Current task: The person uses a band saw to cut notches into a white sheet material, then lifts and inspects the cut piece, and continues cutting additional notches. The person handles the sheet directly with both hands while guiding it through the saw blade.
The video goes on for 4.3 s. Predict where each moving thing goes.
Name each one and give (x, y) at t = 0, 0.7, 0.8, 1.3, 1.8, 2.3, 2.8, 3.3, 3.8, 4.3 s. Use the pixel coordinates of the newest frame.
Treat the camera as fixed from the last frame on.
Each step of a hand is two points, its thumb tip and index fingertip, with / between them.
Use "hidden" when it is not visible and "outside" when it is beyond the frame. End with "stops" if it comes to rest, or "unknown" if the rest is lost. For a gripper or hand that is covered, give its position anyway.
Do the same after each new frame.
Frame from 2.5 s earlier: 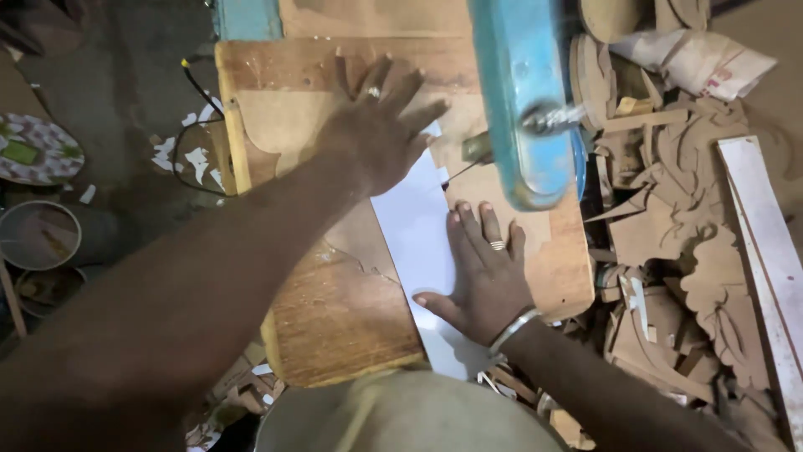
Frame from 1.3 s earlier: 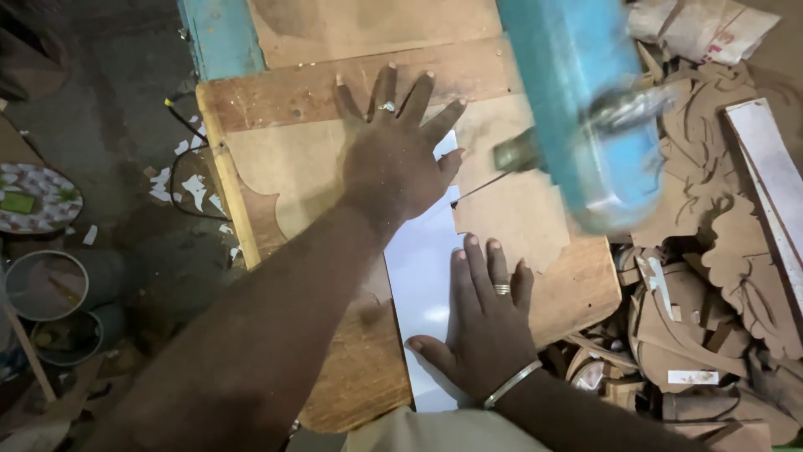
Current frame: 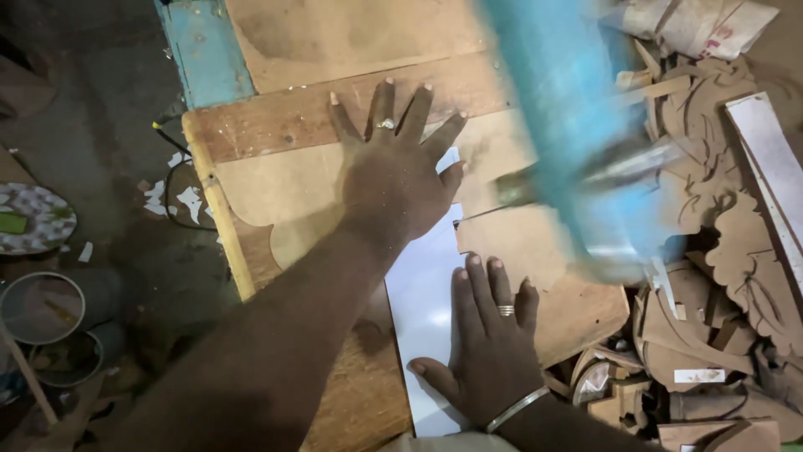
white notched sheet: (425, 286) (424, 280) (423, 279) (421, 280) (423, 273) (421, 269) (421, 266) (419, 261) stops
left hand: (457, 167)/(456, 115) (461, 162)/(460, 110) (459, 161)/(458, 111) (455, 159)/(455, 107) (457, 155)/(453, 102) (458, 149)/(451, 98) (460, 146)/(452, 94) (460, 138)/(450, 88) (457, 145)/(451, 94) (457, 138)/(448, 88)
right hand: (414, 363)/(469, 273) (412, 356)/(469, 270) (412, 355)/(468, 268) (410, 351)/(467, 265) (413, 348)/(468, 261) (413, 341)/(469, 255) (411, 337)/(467, 251) (407, 333)/(465, 247) (413, 336)/(466, 249) (412, 329)/(465, 244)

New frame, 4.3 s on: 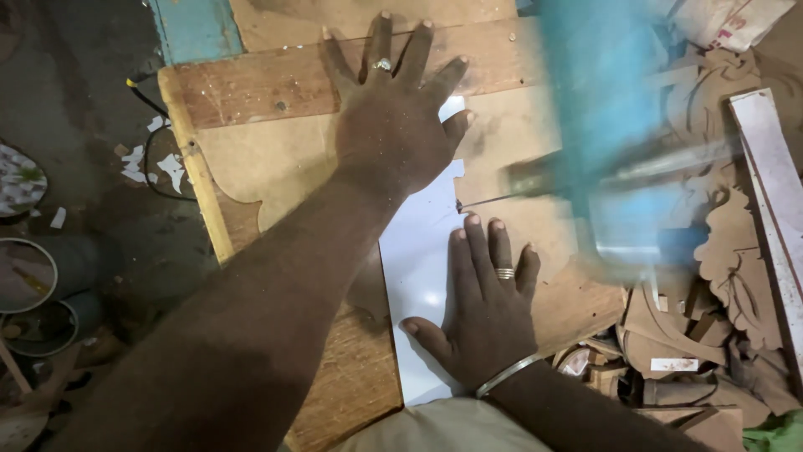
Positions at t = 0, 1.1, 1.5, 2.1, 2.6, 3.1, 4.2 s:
white notched sheet: (418, 246) (419, 243) (417, 242) (417, 262) (442, 311) (441, 300) (446, 247)
left hand: (465, 116)/(459, 61) (464, 114)/(455, 57) (466, 108)/(452, 56) (442, 124)/(432, 62) (397, 319)/(381, 208) (414, 360)/(348, 237) (447, 296)/(376, 198)
right hand: (406, 319)/(466, 233) (408, 316)/(468, 231) (408, 313)/(466, 228) (420, 324)/(463, 240) (485, 286)/(494, 225) (491, 337)/(508, 263) (487, 272)/(473, 176)

